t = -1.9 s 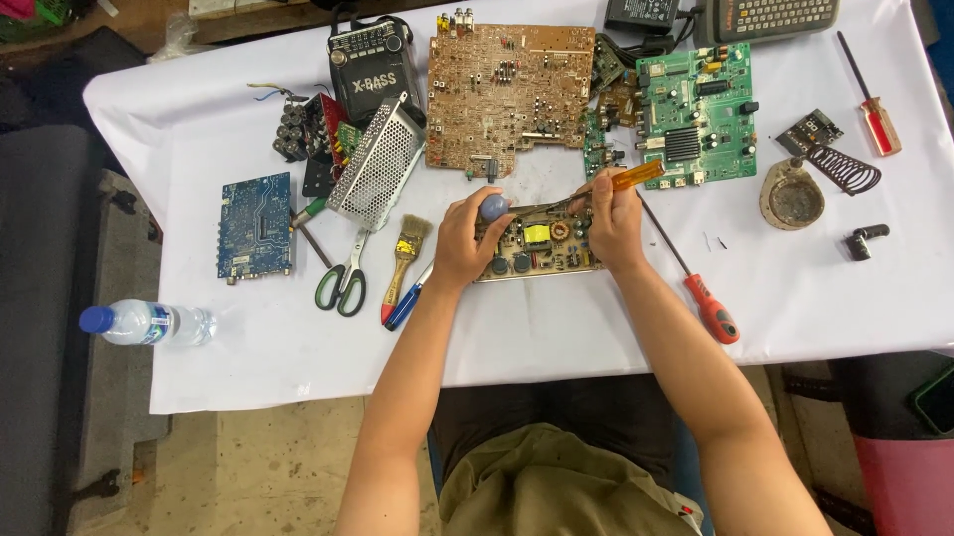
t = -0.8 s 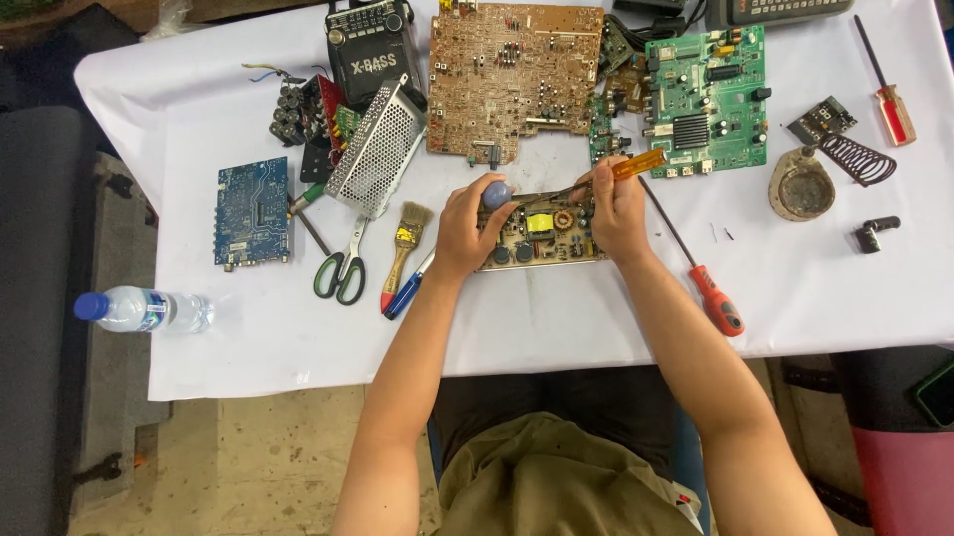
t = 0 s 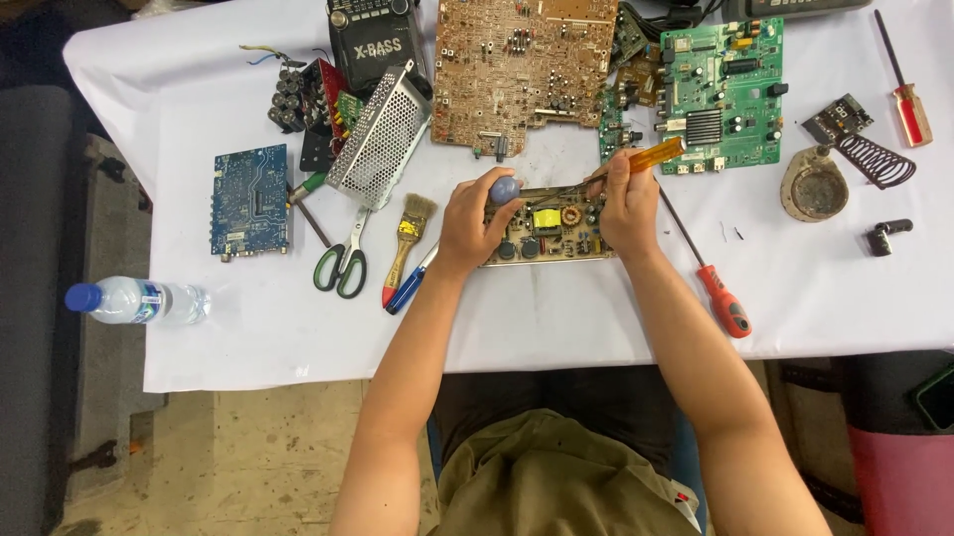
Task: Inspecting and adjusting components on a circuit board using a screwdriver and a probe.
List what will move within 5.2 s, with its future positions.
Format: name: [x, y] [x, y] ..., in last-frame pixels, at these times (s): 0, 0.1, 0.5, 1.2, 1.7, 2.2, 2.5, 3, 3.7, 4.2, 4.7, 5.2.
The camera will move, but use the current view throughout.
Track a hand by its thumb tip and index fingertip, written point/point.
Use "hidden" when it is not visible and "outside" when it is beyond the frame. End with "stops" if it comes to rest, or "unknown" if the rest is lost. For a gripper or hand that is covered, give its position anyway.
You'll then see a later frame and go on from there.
orange-handled screwdriver: [619, 168] [619, 169] [620, 170] [620, 169] [622, 169] [622, 169] [622, 170] [625, 170] [627, 169] [626, 172] [628, 173] [628, 187]
right hand: [623, 159]/[604, 171] [624, 159]/[603, 168] [625, 160]/[604, 167] [626, 160]/[605, 168] [629, 158]/[609, 166] [628, 160]/[608, 168] [629, 161]/[610, 168] [631, 159]/[611, 167] [634, 160]/[615, 169] [634, 162]/[614, 171] [637, 166]/[615, 172] [640, 182]/[614, 183]

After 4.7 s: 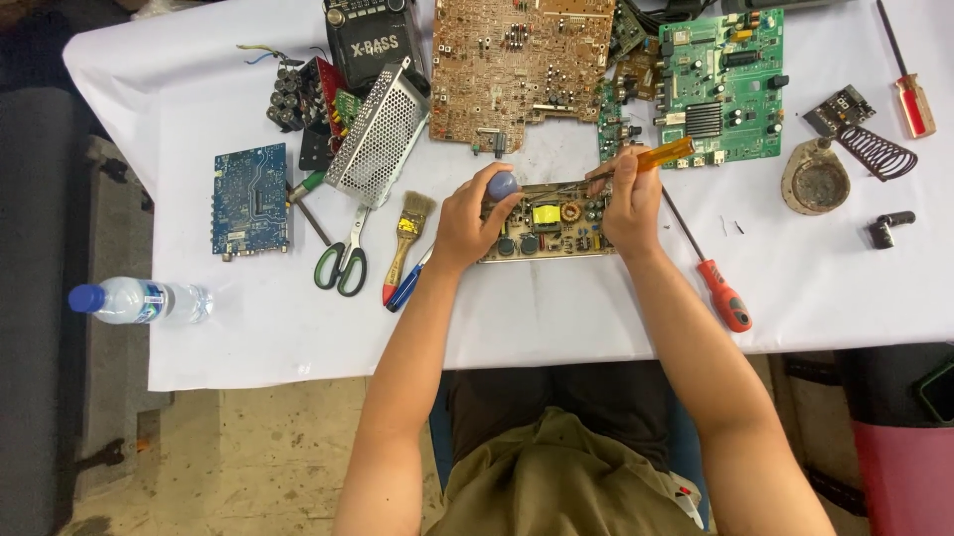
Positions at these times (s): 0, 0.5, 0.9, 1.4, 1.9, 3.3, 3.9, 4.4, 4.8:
blue-handled screwdriver: [502, 191] [508, 198] [521, 212] [507, 199] [506, 199] [487, 191] stops
orange-handled screwdriver: [626, 167] [626, 181] [623, 182] [603, 203] [532, 270] [621, 171] stops
left hand: [518, 196]/[510, 167] [525, 208]/[520, 178] [538, 221]/[537, 190] [525, 207]/[517, 178] [526, 206]/[516, 176] [507, 195]/[494, 169] stops
right hand: [635, 160]/[613, 166] [638, 176]/[612, 177] [634, 182]/[609, 181] [606, 207]/[591, 198] [507, 281]/[521, 260] [638, 166]/[615, 167] [643, 155]/[619, 164] stops

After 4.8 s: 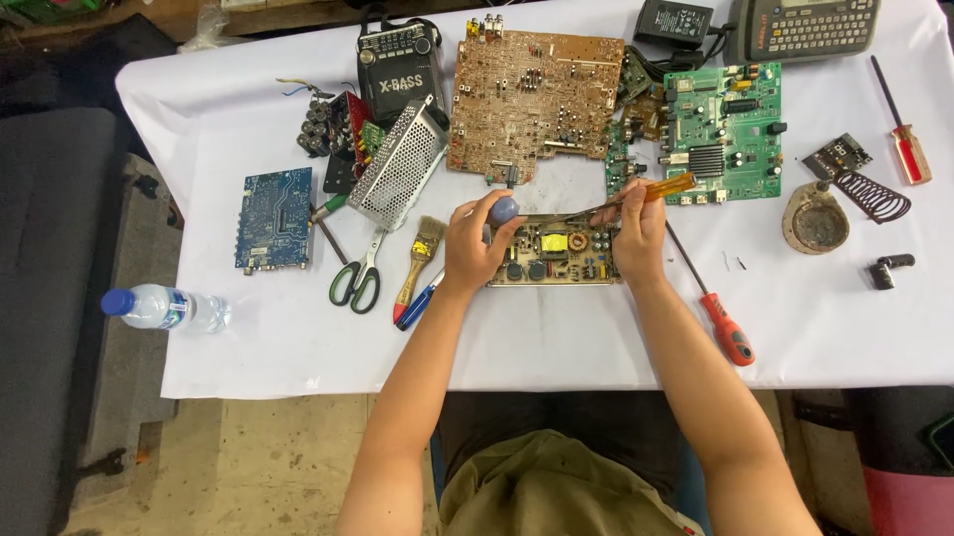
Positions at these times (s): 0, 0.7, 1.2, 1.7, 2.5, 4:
orange-handled screwdriver: [625, 199] [624, 200] [625, 200] [625, 200] [604, 213] [632, 201]
right hand: [645, 193]/[625, 197] [645, 190]/[623, 196] [644, 192]/[624, 197] [643, 191]/[623, 196] [605, 210]/[593, 213] [646, 193]/[624, 199]

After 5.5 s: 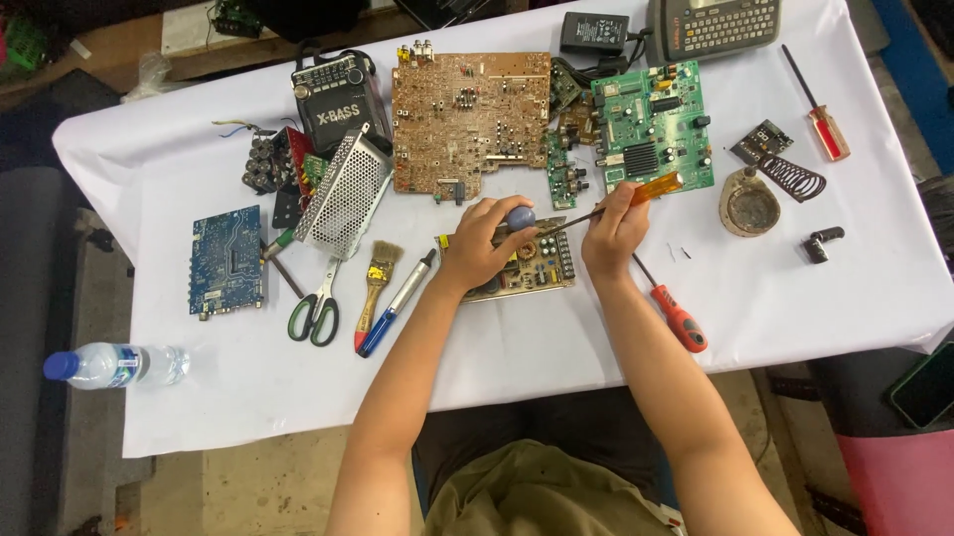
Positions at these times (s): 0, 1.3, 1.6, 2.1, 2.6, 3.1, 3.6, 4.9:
right hand: [632, 188]/[607, 200] [623, 202]/[595, 208] [621, 202]/[596, 209] [618, 205]/[593, 213] [617, 204]/[593, 214] [623, 202]/[598, 211] stops

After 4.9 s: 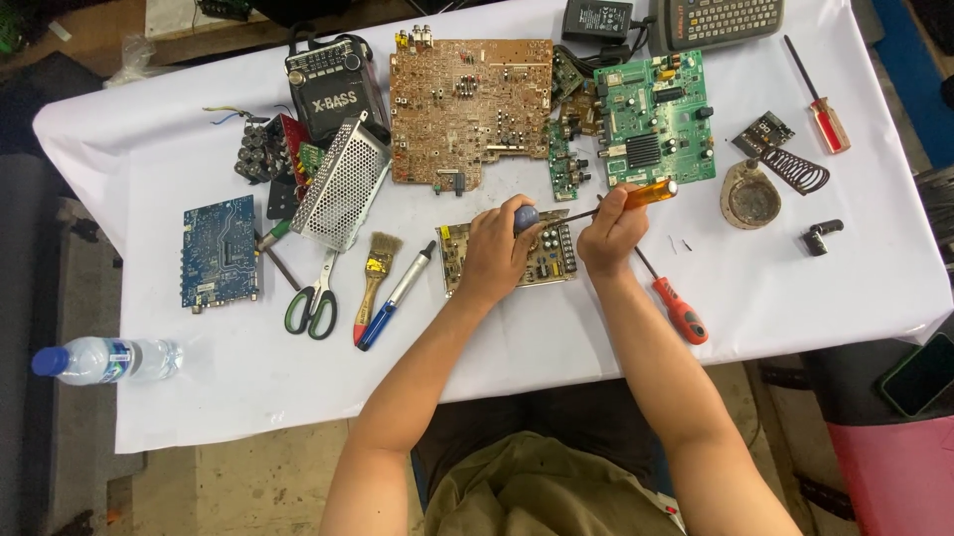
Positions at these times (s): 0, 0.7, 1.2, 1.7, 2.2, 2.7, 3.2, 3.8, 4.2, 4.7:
blue-handled screwdriver: [525, 220] [527, 220] [530, 222] [506, 212] [459, 205] [475, 239] [456, 230] [446, 226] [443, 231] [436, 225]
orange-handled screwdriver: [613, 205] [617, 201] [616, 202] [616, 203] [623, 208] [593, 204] [587, 211] [592, 214] [571, 223] [528, 236]
left hand: [540, 224]/[531, 203] [542, 224]/[534, 202] [544, 225]/[539, 202] [525, 212]/[511, 193] [481, 217]/[474, 187] [493, 253]/[487, 219] [474, 238]/[465, 214] [464, 230]/[458, 212] [459, 230]/[452, 215] [450, 222]/[441, 206]
right hand: [627, 195]/[605, 197] [633, 191]/[613, 191] [630, 191]/[612, 191] [629, 190]/[610, 193] [637, 198]/[618, 194] [598, 199]/[578, 204] [591, 207]/[570, 214] [598, 209]/[578, 211] [581, 226]/[568, 215] [511, 239]/[518, 230]

